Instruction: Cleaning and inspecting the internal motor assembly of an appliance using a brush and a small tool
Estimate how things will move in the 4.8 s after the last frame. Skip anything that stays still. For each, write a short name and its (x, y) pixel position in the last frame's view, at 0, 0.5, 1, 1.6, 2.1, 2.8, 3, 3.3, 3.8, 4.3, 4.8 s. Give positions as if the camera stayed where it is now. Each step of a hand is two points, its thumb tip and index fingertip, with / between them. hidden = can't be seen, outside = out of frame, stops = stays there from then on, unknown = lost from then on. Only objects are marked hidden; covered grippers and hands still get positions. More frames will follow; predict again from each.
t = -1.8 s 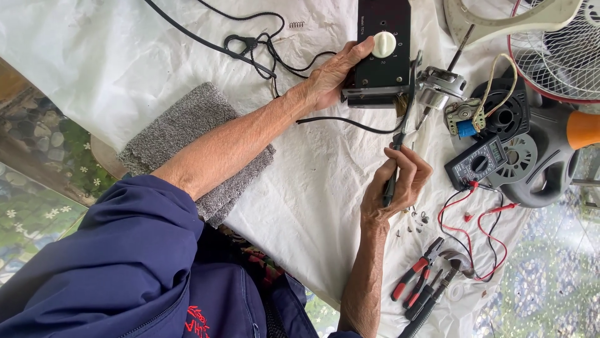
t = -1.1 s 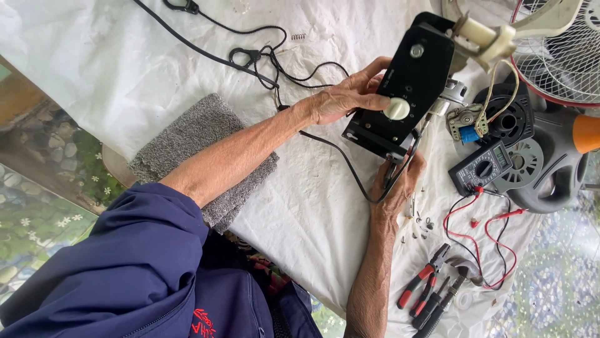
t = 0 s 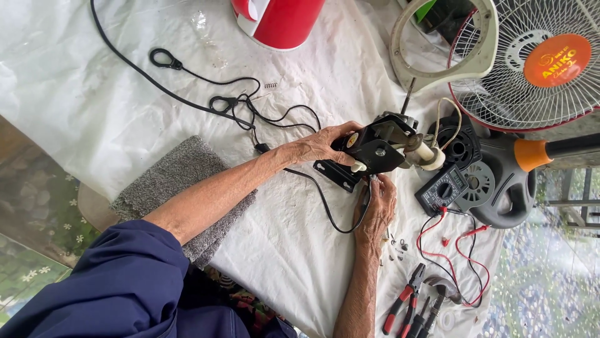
small paintbrush: (368, 185) (371, 184) (373, 185) (372, 185) (374, 183) (374, 183) (374, 184) (374, 184) (374, 184) (377, 184) (405, 187)
right hand: (365, 187)/(366, 180) (366, 190)/(368, 181) (365, 191)/(368, 181) (366, 192)/(369, 183) (366, 189)/(369, 182) (366, 190)/(368, 184) (366, 193)/(369, 184) (366, 191)/(369, 183) (368, 190)/(370, 184) (371, 190)/(371, 180) (393, 202)/(392, 183)

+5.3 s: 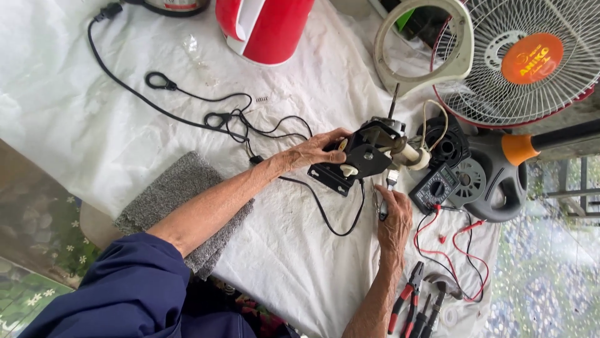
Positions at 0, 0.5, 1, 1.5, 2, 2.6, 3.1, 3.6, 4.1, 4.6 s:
black fan mount and switch assembly: (366, 154) (369, 155) (366, 156) (364, 156) (353, 157) (360, 158) stops
small paintbrush: (390, 186) (397, 174) stops
left hand: (348, 158)/(357, 141) (350, 146)/(357, 135) (343, 128)/(348, 136) (344, 130)/(342, 147) (340, 126)/(343, 137) (347, 140)/(355, 137) stops
right hand: (386, 208)/(377, 186) (424, 189)/(432, 174) (351, 167)/(405, 165) (340, 143)/(400, 162) (334, 161)/(386, 141) (344, 171)/(386, 138) stops

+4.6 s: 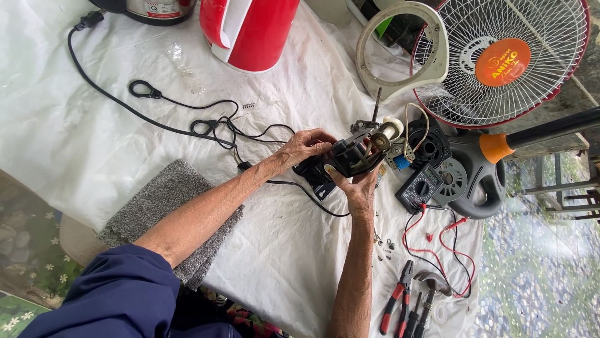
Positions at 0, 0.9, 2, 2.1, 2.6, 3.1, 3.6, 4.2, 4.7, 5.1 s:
black fan mount and switch assembly: (345, 160) (346, 159) (347, 158) (346, 158) (345, 157) (339, 165) (338, 174) stops
left hand: (333, 146)/(340, 141) (332, 145)/(338, 140) (333, 145)/(339, 140) (332, 145)/(339, 139) (333, 143)/(339, 139) (329, 133)/(327, 134) (321, 130)/(317, 133) (325, 132)/(319, 138) (325, 134)/(320, 138) (329, 137)/(326, 138)
right hand: (331, 172)/(372, 140) (331, 172)/(372, 141) (330, 172)/(373, 141) (330, 172)/(373, 139) (331, 171)/(372, 140) (332, 179)/(371, 143) (326, 193)/(362, 155) (385, 214)/(384, 212) (403, 193)/(401, 192) (403, 147)/(400, 124)

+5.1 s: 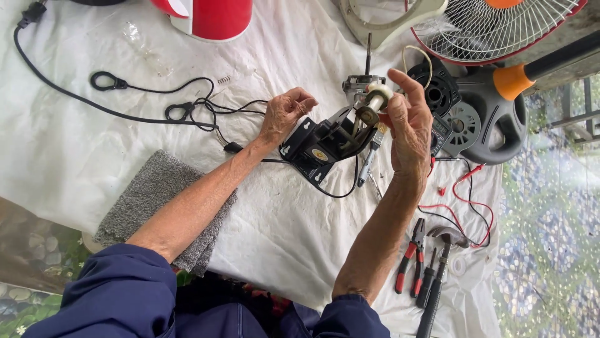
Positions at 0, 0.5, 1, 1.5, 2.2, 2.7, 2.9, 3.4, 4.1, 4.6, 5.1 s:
black fan mount and switch assembly: (333, 141) (338, 135) (337, 136) (346, 131) stops
left hand: (317, 101)/(316, 102) (321, 169)/(342, 123) (321, 167)/(342, 120) (320, 151)/(340, 107) (326, 135)/(334, 109) (331, 163)/(333, 112) (329, 164)/(332, 113) (324, 156)/(339, 113) (332, 161)/(338, 109) (332, 163)/(341, 109) (346, 165)/(338, 94)
right hand: (395, 99)/(392, 72) (388, 96)/(391, 75) (348, 159)/(374, 126) (327, 156)/(360, 111) (383, 142)/(384, 98) (388, 93)/(375, 63) (374, 109)/(366, 65) (376, 102)/(406, 89) (415, 112)/(412, 97) (357, 142)/(371, 141) (360, 140)/(372, 141)

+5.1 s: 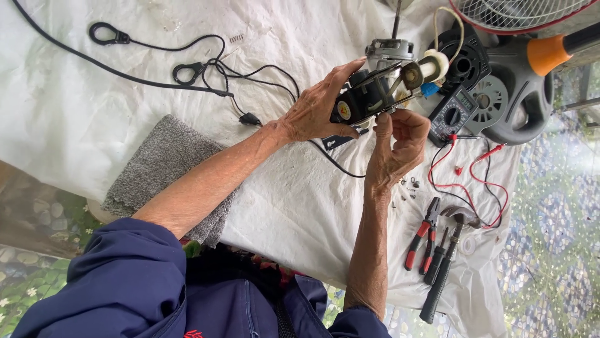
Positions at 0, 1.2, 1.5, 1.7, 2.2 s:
left hand: (365, 140)/(363, 59) (371, 117)/(372, 64) (348, 85)/(355, 70) (337, 69)/(341, 69) (326, 71)/(332, 71)
right hand: (384, 112)/(396, 115) (385, 112)/(396, 112) (391, 116)/(395, 113) (390, 120)/(390, 117) (390, 119)/(380, 119)

